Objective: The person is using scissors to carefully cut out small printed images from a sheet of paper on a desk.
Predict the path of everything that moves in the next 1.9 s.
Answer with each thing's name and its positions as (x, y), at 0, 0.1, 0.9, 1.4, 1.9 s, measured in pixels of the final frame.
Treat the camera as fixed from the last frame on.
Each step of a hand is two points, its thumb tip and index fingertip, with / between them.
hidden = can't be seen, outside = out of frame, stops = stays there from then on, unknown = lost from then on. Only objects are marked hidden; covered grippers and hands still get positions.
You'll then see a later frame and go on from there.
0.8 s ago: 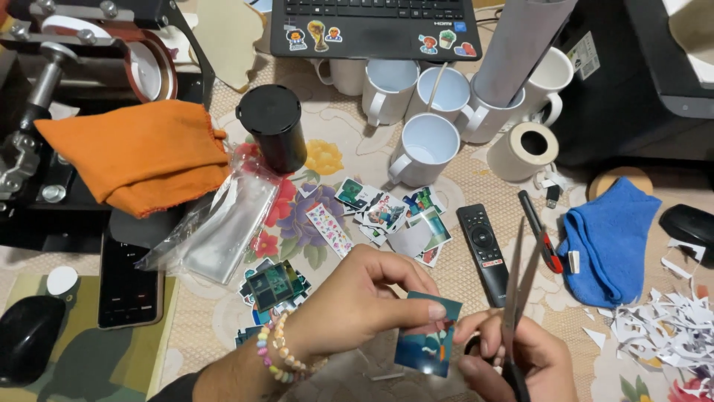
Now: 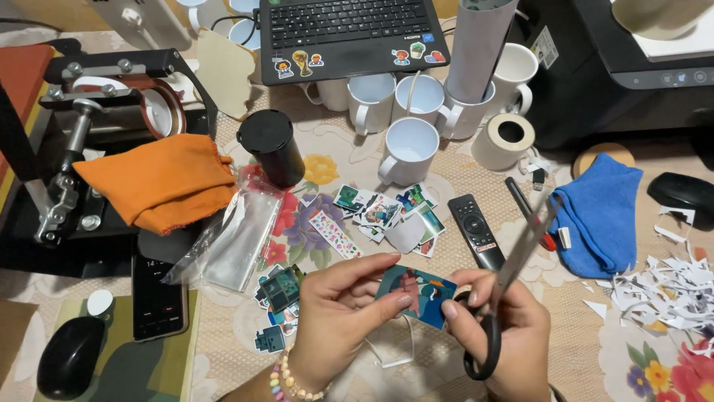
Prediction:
black-handled scissors: (496, 296) (503, 300) (423, 313) (391, 350) (433, 334)
teal printed picture cutout: (416, 296) (414, 294) (310, 290) (294, 282) (294, 282)
thin white paper trimming: (394, 357) (394, 357) (394, 357) (405, 316) (418, 309)
left hand: (408, 303)/(398, 259) (406, 301)/(394, 258) (302, 291)/(294, 279) (241, 283)/(242, 274) (282, 273)/(285, 265)
right hand: (448, 305)/(473, 307) (444, 310)/(472, 313) (398, 345)/(411, 321) (434, 378)/(403, 357) (433, 352)/(429, 340)

